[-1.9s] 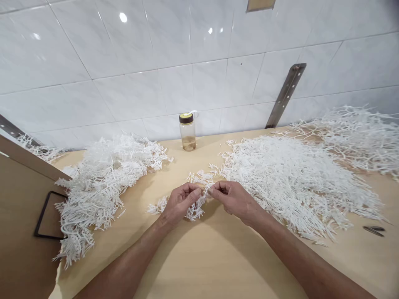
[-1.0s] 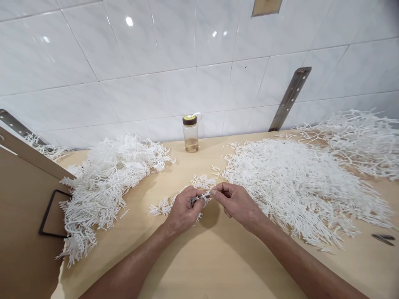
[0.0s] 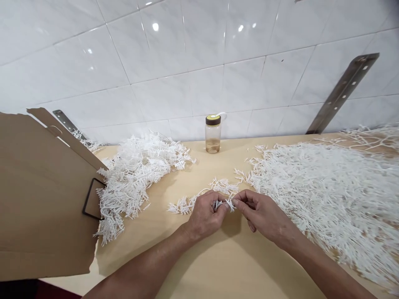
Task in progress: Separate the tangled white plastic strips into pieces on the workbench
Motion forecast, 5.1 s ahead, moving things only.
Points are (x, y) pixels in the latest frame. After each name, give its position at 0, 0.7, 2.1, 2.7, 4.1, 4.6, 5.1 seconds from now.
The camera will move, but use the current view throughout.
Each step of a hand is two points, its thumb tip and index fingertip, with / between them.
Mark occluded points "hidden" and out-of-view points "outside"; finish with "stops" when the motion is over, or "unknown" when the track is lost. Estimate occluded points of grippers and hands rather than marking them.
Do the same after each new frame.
small tangled cluster of white plastic strips: (226, 204) (226, 202) (221, 199) (234, 190) (230, 191) (230, 195) (233, 195)
left hand: (225, 204)/(232, 204) (223, 201)/(230, 203) (223, 198)/(226, 201) (230, 189)/(236, 191) (230, 191)/(234, 195) (230, 195)/(240, 196) (233, 195)/(239, 200)
right hand: (233, 200)/(234, 206) (233, 199)/(232, 205) (288, 174)/(290, 170) (243, 188)/(238, 189) (273, 177)/(274, 180) (239, 194)/(234, 194) (244, 195)/(240, 198)

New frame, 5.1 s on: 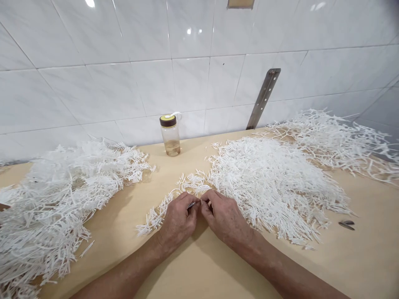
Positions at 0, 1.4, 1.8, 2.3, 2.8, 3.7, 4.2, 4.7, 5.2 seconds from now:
small tangled cluster of white plastic strips: (196, 203) (196, 206) (198, 212) (198, 210) (199, 211) (193, 216) (192, 215) (194, 207) (192, 207)
left hand: (195, 204)/(202, 208) (199, 210)/(201, 194) (198, 196)/(199, 208) (197, 195)/(196, 201) (199, 198)/(201, 200) (199, 196)/(195, 198) (202, 199)/(196, 205) (200, 200)/(192, 207) (200, 201)/(194, 208)
right hand: (206, 201)/(203, 205) (199, 198)/(201, 205) (205, 192)/(210, 200) (200, 194)/(202, 199) (201, 197)/(204, 198) (199, 203)/(203, 207) (201, 203)/(202, 202) (204, 205)/(202, 203) (204, 203)/(203, 202)

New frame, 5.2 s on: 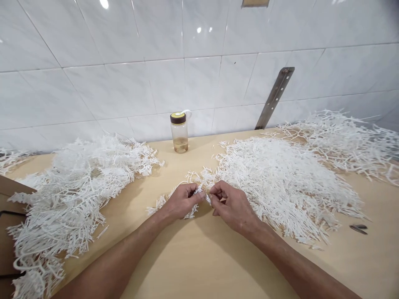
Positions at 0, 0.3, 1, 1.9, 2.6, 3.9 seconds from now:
left hand: (208, 194)/(202, 201) (208, 194)/(201, 201) (208, 191)/(197, 199) (205, 198)/(196, 204) (206, 198)/(196, 205) (204, 188)/(203, 191)
right hand: (212, 197)/(210, 196) (211, 196)/(210, 196) (227, 185)/(228, 184) (211, 197)/(209, 202) (215, 199)/(215, 203) (208, 195)/(205, 196)

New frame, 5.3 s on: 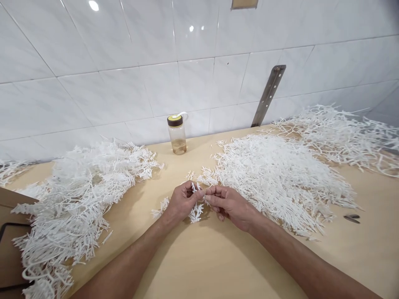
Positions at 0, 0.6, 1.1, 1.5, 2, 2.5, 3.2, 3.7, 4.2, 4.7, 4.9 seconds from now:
small tangled cluster of white plastic strips: (196, 205) (198, 207) (196, 206) (192, 198) (192, 201) (194, 202) (191, 199) (194, 200) (194, 202) (201, 198) (199, 197)
left hand: (207, 191)/(201, 194) (208, 194)/(202, 200) (206, 189)/(199, 198) (200, 183)/(192, 193) (200, 183)/(196, 195) (202, 185)/(198, 195) (197, 182)/(195, 193) (194, 179)/(198, 190) (195, 182)/(193, 197) (194, 178)/(197, 196) (192, 176)/(197, 192)
right hand: (205, 197)/(205, 199) (209, 201)/(205, 202) (208, 203)/(207, 203) (204, 215)/(203, 217) (237, 175)/(236, 174) (204, 197)/(203, 199) (200, 214)/(199, 216) (219, 185)/(218, 185) (200, 199)/(203, 206) (207, 192)/(211, 198) (209, 192)/(208, 195)

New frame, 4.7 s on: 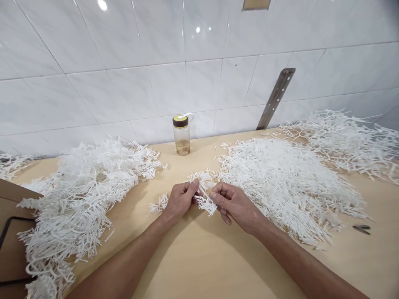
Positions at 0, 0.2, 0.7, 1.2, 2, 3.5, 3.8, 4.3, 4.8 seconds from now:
left hand: (199, 180)/(201, 198) (197, 178)/(201, 194) (208, 190)/(205, 197) (215, 202)/(211, 195) (207, 191)/(208, 192) (207, 192)/(203, 201) (207, 192)/(202, 202) (203, 187)/(203, 200) (208, 193)/(205, 203)
right hand: (212, 194)/(215, 201) (214, 195)/(212, 198) (214, 196)/(212, 197) (212, 192)/(214, 195) (214, 193)/(213, 197) (212, 202)/(210, 196) (217, 194)/(218, 194) (248, 173)/(248, 174) (212, 198)/(212, 201)

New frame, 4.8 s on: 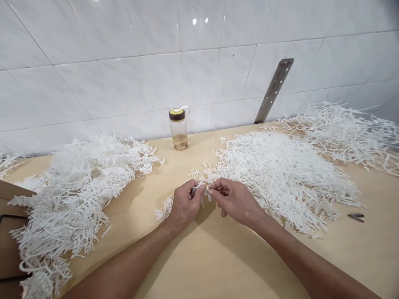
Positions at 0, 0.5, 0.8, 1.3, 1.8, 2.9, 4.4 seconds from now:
right hand: (209, 191)/(209, 194) (212, 193)/(214, 197) (217, 185)/(220, 187) (256, 166)/(253, 163) (241, 170)/(243, 167) (214, 189)/(209, 189) (214, 187)/(210, 183)

